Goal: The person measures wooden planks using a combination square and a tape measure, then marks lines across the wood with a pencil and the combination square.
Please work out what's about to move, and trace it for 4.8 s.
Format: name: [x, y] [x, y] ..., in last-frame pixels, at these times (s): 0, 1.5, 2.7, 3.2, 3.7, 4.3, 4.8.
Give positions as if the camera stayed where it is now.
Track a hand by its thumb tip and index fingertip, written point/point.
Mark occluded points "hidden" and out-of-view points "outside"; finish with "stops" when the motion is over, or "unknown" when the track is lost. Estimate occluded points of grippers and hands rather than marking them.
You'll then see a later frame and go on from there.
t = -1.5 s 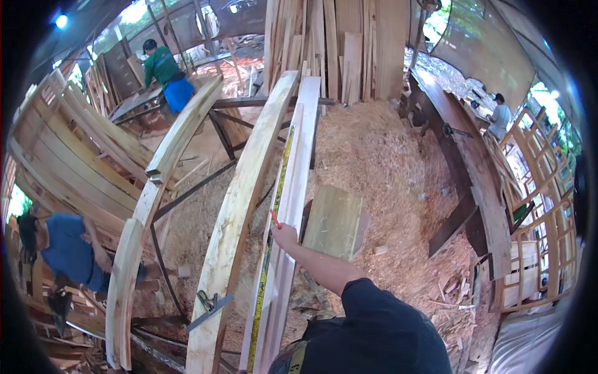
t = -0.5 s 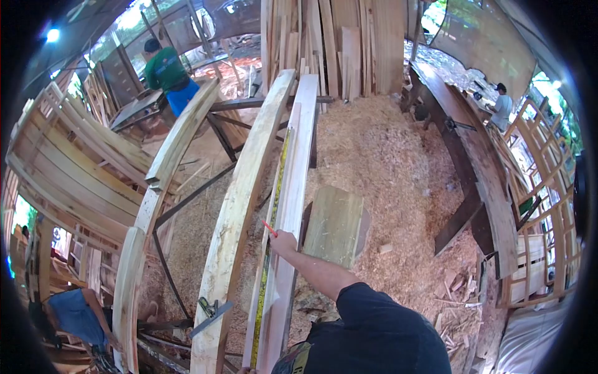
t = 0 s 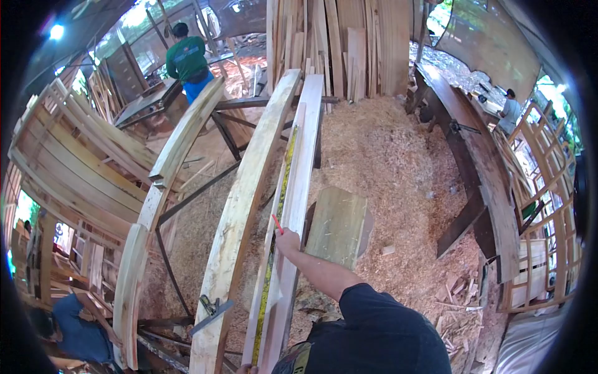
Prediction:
red carpenter pencil: [277, 223] [279, 223] [281, 221] [283, 218] [289, 212] [289, 207] [287, 206]
yellow tape measure: [271, 257] [273, 254] [274, 252] [272, 272] [265, 334] outside outside
long thin wooden strip: [274, 231] [277, 230] [279, 229] [271, 253] [245, 355] outside outside
right hand: [276, 230]/[281, 234] [278, 228]/[282, 232] [278, 227]/[285, 231] [280, 227]/[289, 228] [282, 221]/[286, 224] [284, 212]/[286, 217] [284, 214]/[283, 220]

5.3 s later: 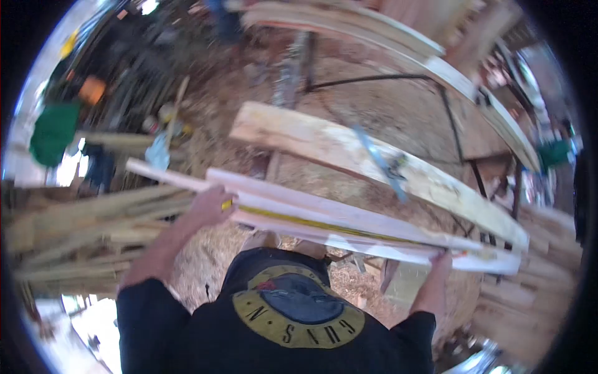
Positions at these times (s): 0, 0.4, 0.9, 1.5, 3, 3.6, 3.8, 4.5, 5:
red carpenter pencil: [456, 254] [461, 267] [423, 248] [392, 238] [270, 201] [243, 191] [229, 209] stops
yellow tape measure: [327, 227] [389, 248] [392, 245] [336, 159] [313, 136] stops
long thin wooden strip: [332, 224] [409, 246] [409, 246] [409, 246] [254, 202] [265, 207] [260, 204] stops
left hand: [236, 209]/[233, 200] [306, 238]/[305, 228] [356, 244]/[351, 230] [350, 163]/[341, 148] [204, 185]/[201, 184] stops
right hand: [446, 246]/[445, 250] [459, 258]/[456, 258] [412, 245]/[407, 247] [380, 245]/[383, 238] [251, 195]/[253, 193] [223, 186]/[226, 183] [215, 198]/[217, 196] stops

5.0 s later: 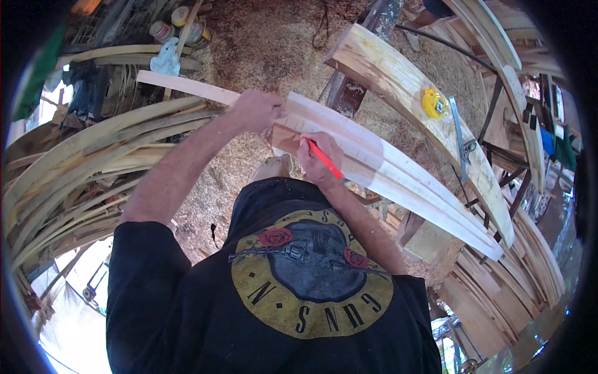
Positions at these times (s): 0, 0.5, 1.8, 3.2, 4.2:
red carpenter pencil: [324, 159] [323, 158] [322, 157] [321, 156] [398, 207]
long thin wooden strip: [355, 151] [355, 151] [355, 150] [355, 151] [368, 161]
left hand: [285, 115]/[275, 111] [286, 114]/[275, 110] [285, 114]/[274, 111] [286, 113]/[275, 110] [322, 134]/[326, 118]
right hand: [304, 142]/[307, 137] [303, 140]/[308, 137] [303, 140]/[308, 137] [302, 141]/[306, 138] [376, 192]/[374, 193]

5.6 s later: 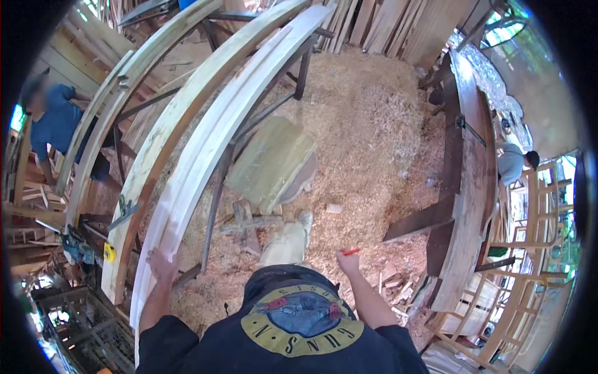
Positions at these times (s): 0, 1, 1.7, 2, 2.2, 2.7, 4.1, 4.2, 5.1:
red carpenter pencil: [349, 252] [391, 144] [314, 29] [291, 35] stops
long thin wooden strip: [182, 192] [215, 121] [229, 102] stops
left hand: [175, 257]/[154, 249] [235, 119]/[228, 114] [236, 66]/[235, 75] stops
right hand: [337, 252]/[339, 255] [379, 146]/[380, 151] [304, 34]/[301, 35] [281, 40]/[279, 40] [278, 43]/[276, 42] [278, 44]/[275, 42] [279, 41]/[277, 40] stops

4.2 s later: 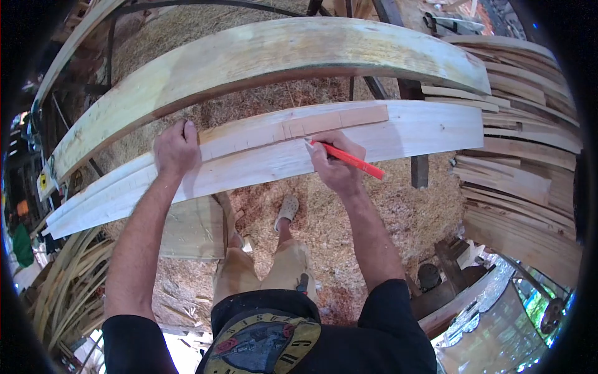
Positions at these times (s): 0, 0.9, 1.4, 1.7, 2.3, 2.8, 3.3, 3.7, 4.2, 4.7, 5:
red carpenter pencil: [347, 159] [342, 162] [341, 161] [352, 156] [370, 147] [356, 226] [312, 250] [187, 282] [141, 280] [115, 259] [86, 257]
long thin wooden strip: [159, 166] [162, 165] [161, 166] [161, 166] [161, 166] [154, 172] [124, 124] stops
left hand: [190, 122]/[187, 130] [190, 123]/[187, 131] [190, 123]/[186, 131] [190, 123]/[187, 130] [189, 123]/[187, 131] [194, 128]/[191, 131] [231, 297]/[229, 293] [169, 322]/[170, 322] [196, 327]/[196, 325] [128, 319]/[136, 320] [114, 299]/[118, 299]

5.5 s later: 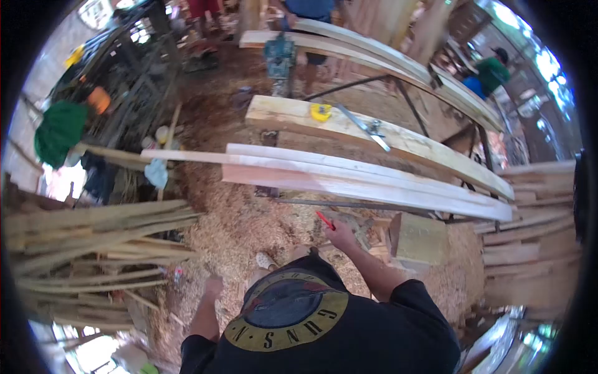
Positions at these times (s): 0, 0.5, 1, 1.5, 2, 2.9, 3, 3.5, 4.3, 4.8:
red carpenter pencil: [325, 221] [380, 176] [422, 184] [422, 179] [432, 171] [393, 128] [381, 128] [379, 133] [370, 130] [265, 174]
long thin wooden strip: [341, 175] [347, 175] [374, 183] [368, 186] [363, 180] [319, 178] stops
metal combination square: [367, 128] [367, 128] [367, 128] [367, 128] [367, 128] [367, 128] [367, 128] [366, 126] [368, 124] [258, 162]
left hand: [222, 284]/[220, 281] [215, 211]/[213, 211] [214, 163]/[212, 151] [217, 160]/[220, 151] [230, 150]/[235, 139] [228, 164]/[230, 159] [225, 181]/[226, 177] [232, 209]/[229, 208] [252, 198]/[249, 199] [269, 174]/[266, 168]
right hand: [325, 226]/[331, 228] [377, 183]/[379, 185] [417, 186]/[424, 197] [417, 180]/[425, 194] [426, 173]/[434, 187] [397, 136]/[393, 125] [389, 134]/[383, 124] [387, 138]/[381, 127] [368, 141]/[373, 128] [271, 181]/[266, 162]

